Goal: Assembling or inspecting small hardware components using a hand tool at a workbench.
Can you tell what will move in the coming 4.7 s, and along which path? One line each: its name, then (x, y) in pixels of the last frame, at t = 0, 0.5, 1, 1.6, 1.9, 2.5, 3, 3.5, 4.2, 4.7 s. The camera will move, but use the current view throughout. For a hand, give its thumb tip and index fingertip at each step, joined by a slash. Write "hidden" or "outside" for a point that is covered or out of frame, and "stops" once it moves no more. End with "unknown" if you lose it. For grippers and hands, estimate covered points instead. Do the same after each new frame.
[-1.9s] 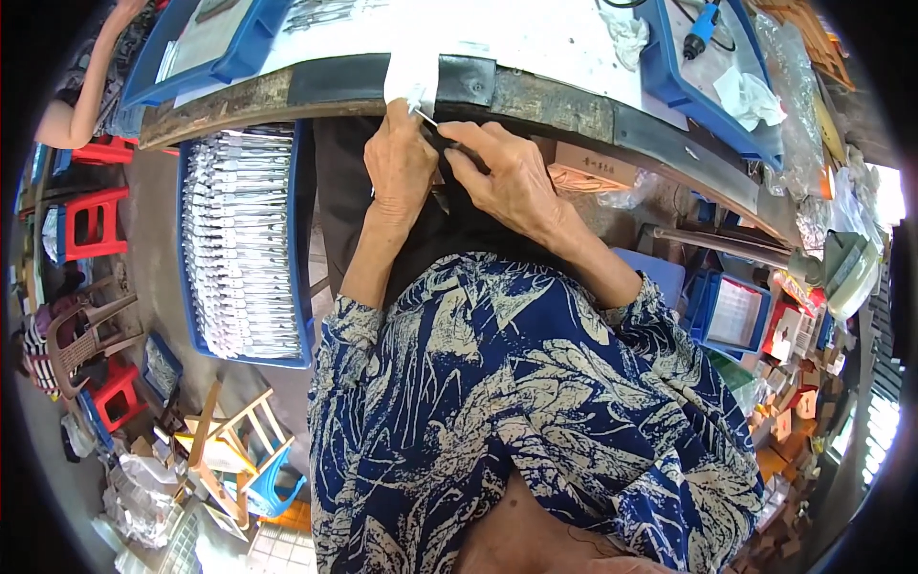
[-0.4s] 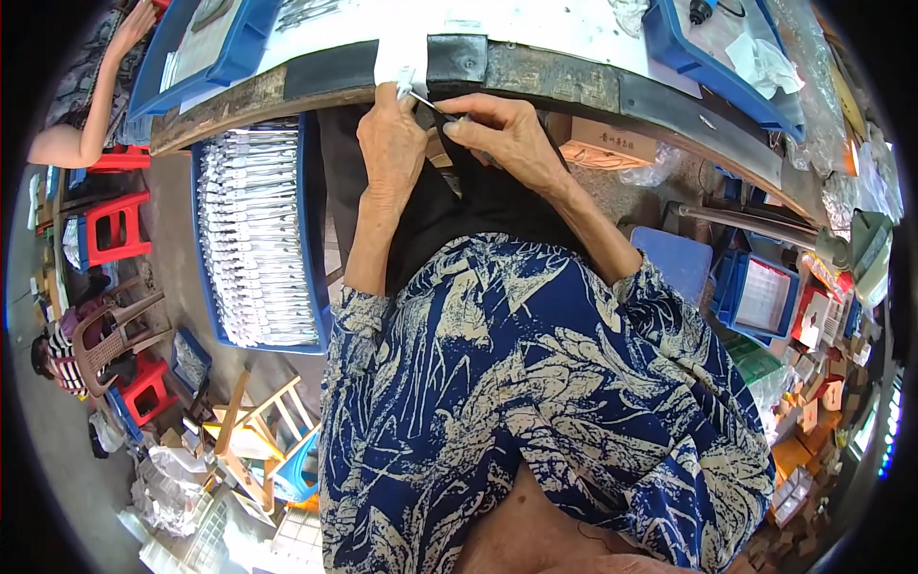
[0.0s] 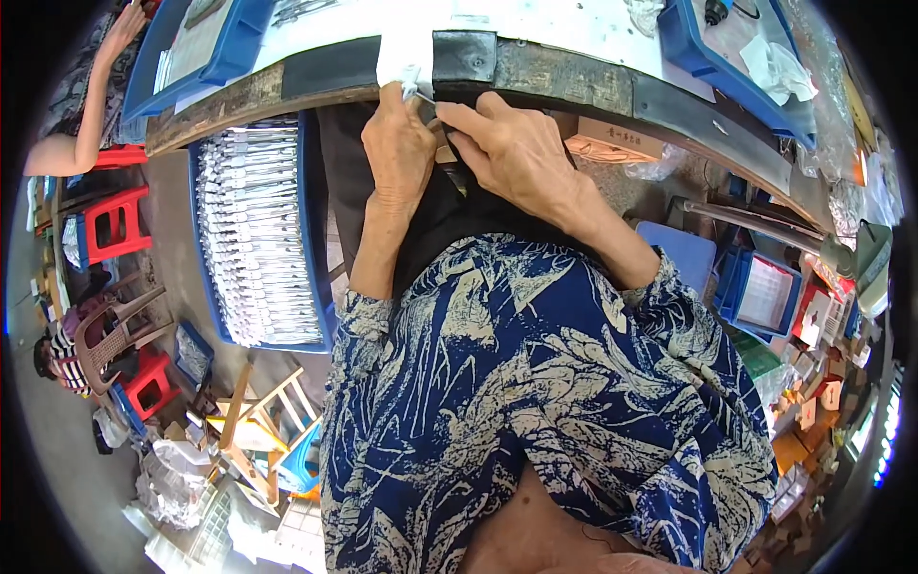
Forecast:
gray-handled screwdriver: (460, 126) (463, 123) (462, 127) (487, 117) (476, 118) (463, 179) (467, 193) (466, 191) (471, 210) (468, 214)
slim silver metal component: (400, 115) (404, 114) (404, 106) (398, 111) (364, 148) (241, 295) (256, 283) (263, 281) hidden hidden
left hand: (415, 98)/(405, 92) (423, 100)/(410, 91) (416, 92)/(408, 85) (414, 104)/(398, 95) (375, 144)/(369, 137) (236, 278)/(239, 277) (252, 265)/(254, 266) (256, 268)/(252, 267) (313, 40)/(316, 29) (360, 2)/outside
right hand: (462, 135)/(451, 109) (462, 128)/(449, 115) (454, 122)/(442, 108) (480, 113)/(469, 91) (464, 107)/(453, 92) (467, 194)/(458, 174) (467, 205)/(458, 183) (468, 206)/(460, 183) (470, 224)/(460, 198) (465, 227)/(456, 202)

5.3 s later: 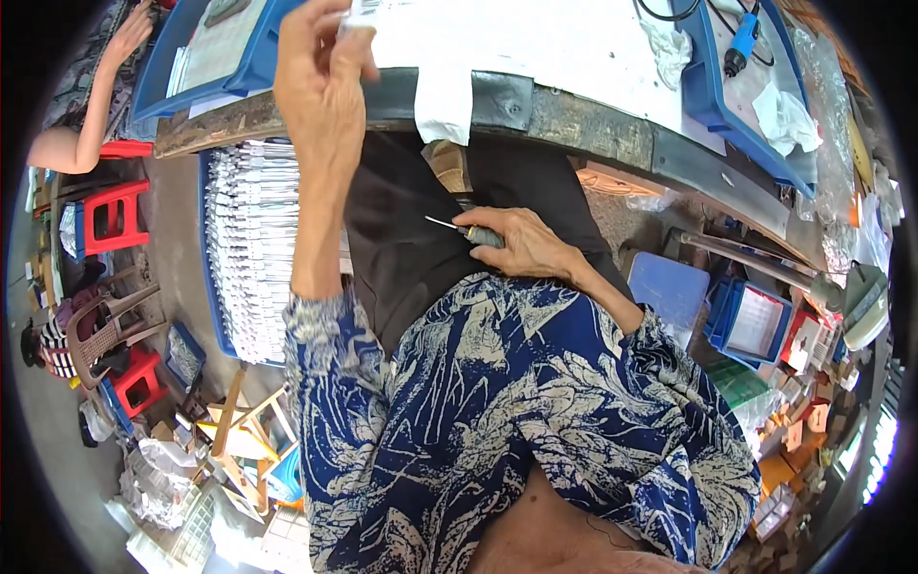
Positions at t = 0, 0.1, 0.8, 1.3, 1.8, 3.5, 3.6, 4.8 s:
gray-handled screwdriver: (473, 232) (477, 231) (483, 234) (524, 183) (512, 179) (507, 178) (506, 180) (488, 175)
slim silver metal component: (351, 40) (381, 90) (440, 146) (443, 148) (439, 153) (434, 162) (435, 162) (422, 157)
left hand: (369, 32)/(359, 15) (395, 76)/(385, 60) (455, 140)/(463, 136) (454, 144)/(463, 142) (453, 144)/(457, 136) (453, 146)/(445, 144) (452, 147)/(444, 142) (435, 146)/(431, 139)
right hand: (480, 251)/(464, 221) (481, 250)/(466, 218) (486, 251)/(475, 220) (526, 202)/(510, 171) (512, 194)/(499, 166) (502, 198)/(492, 173) (501, 196)/(492, 170) (491, 180)/(475, 166)

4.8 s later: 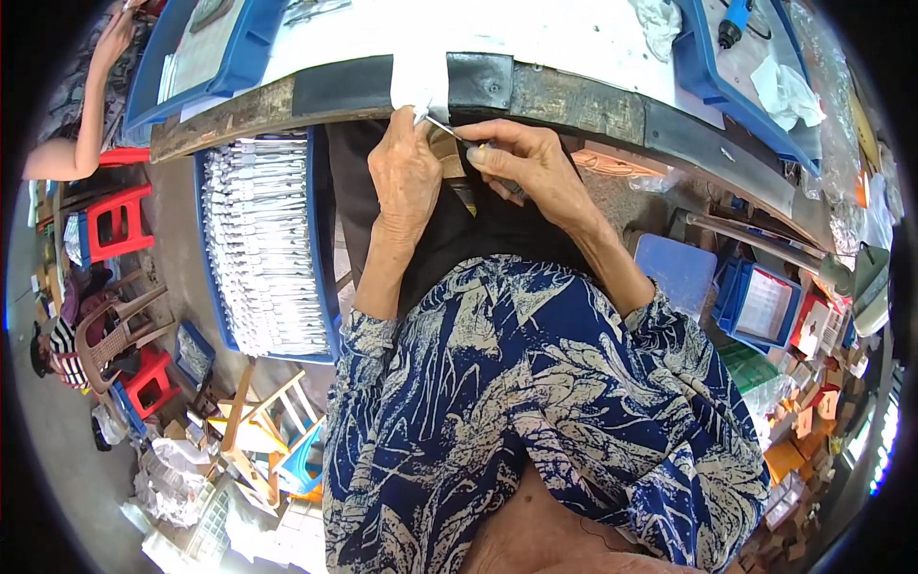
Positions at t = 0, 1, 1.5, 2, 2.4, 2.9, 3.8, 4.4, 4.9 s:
left hand: (423, 125)/(418, 118) (434, 126)/(428, 116) (437, 127)/(435, 118) (424, 113)/(419, 105) (417, 109)/(413, 100) (424, 115)/(422, 109) (415, 107)/(412, 98) (426, 116)/(414, 110) (429, 122)/(421, 110)
right hand: (477, 154)/(462, 141) (484, 164)/(466, 132) (484, 168)/(469, 138) (472, 142)/(449, 124) (464, 150)/(456, 129) (464, 149)/(454, 136) (467, 144)/(453, 131) (463, 148)/(455, 121) (466, 150)/(456, 134)

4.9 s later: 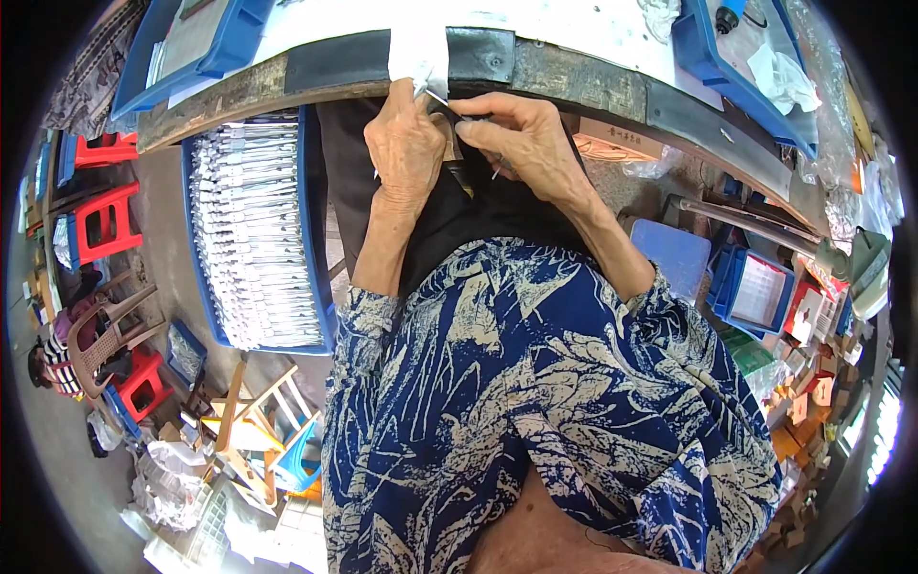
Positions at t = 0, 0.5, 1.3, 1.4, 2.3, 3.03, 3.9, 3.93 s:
gray-handled screwdriver: (472, 123) (482, 127) (467, 157) (470, 164) (469, 177) (463, 185) (450, 180) (451, 181)
slim silver metal component: (407, 116) (406, 107) (323, 153) (285, 190) (256, 278) (262, 282) hidden hidden
left hand: (426, 104)/(418, 92) (421, 86)/(415, 81) (328, 159)/(326, 156) (291, 194)/(291, 190) (252, 266)/(256, 269) (256, 274)/(253, 270) outside outside
right hand: (467, 131)/(456, 116) (469, 116)/(451, 105) (469, 172)/(458, 149) (469, 176)/(457, 154) (471, 189)/(457, 166) (465, 195)/(449, 171) (440, 196)/(430, 178) (438, 201)/(426, 185)

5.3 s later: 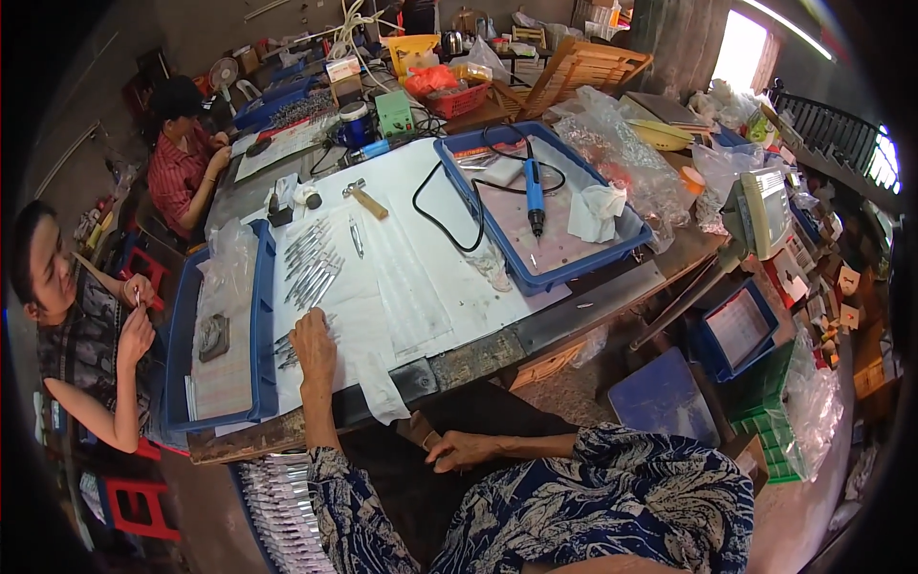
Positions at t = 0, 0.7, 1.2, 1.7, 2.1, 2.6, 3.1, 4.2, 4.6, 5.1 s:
gray-handled screwdriver: (446, 452) (445, 464) (443, 465) (448, 468) (452, 468) (445, 418) stops
slim silver metal component: (310, 333) (336, 396) (405, 447) (392, 427) stops
left hand: (321, 328)/(323, 321) (341, 388)/(328, 380) (410, 444)/(404, 437) (395, 424)/(400, 417) (399, 419)/(405, 415) (397, 418)/(403, 416) (398, 419)/(403, 419) (400, 419)/(395, 416) stops
right hand: (438, 471)/(428, 465) (442, 483)/(430, 475) (444, 478)/(434, 468) (446, 480)/(439, 469) (453, 478)/(447, 468) (453, 432)/(437, 414) (448, 432)/(432, 417) (459, 428)/(428, 414) (465, 433)/(428, 419) (443, 425)/(431, 418)

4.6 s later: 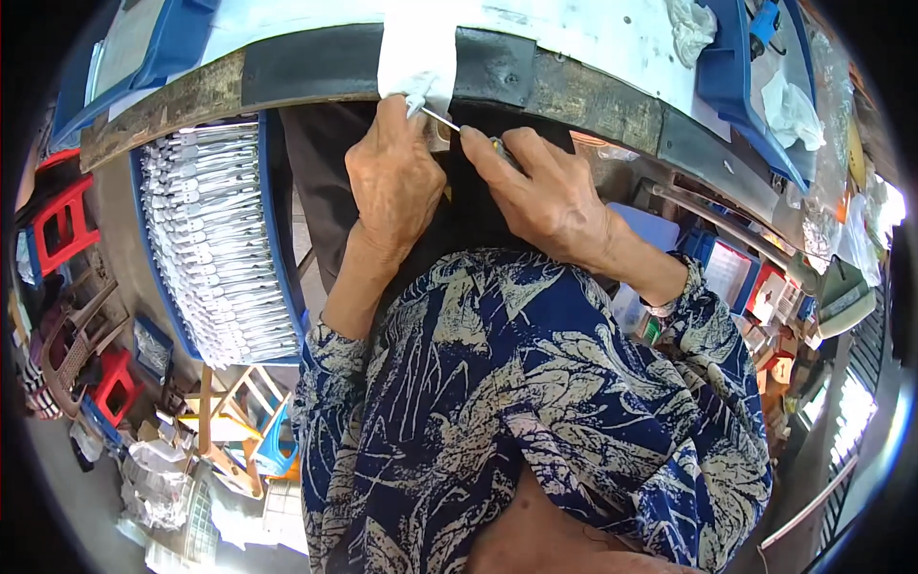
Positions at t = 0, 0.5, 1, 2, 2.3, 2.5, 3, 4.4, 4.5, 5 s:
gray-handled screwdriver: (489, 145) (488, 149) (466, 146) (466, 149) (462, 151) (464, 149) (463, 140) (486, 151) (471, 145) (464, 137)
slim silver metal component: (404, 122) (397, 116) (396, 118) (386, 106) (385, 107) (385, 110) (390, 108) (389, 116) (382, 116) (380, 111)
left hand: (423, 110)/(414, 97) (417, 106)/(408, 103) (412, 111)/(403, 103) (401, 99)/(392, 89) (394, 98)/(391, 83) (399, 96)/(391, 88) (406, 99)/(396, 91) (413, 98)/(402, 93) (403, 98)/(395, 90) (403, 94)/(391, 84)
right hand: (504, 183)/(470, 134) (489, 159)/(471, 133) (466, 166)/(455, 130) (469, 145)/(447, 125) (461, 155)/(439, 131) (462, 156)/(441, 128) (461, 156)/(446, 124) (482, 141)/(448, 116) (470, 136)/(443, 105) (454, 145)/(446, 116)

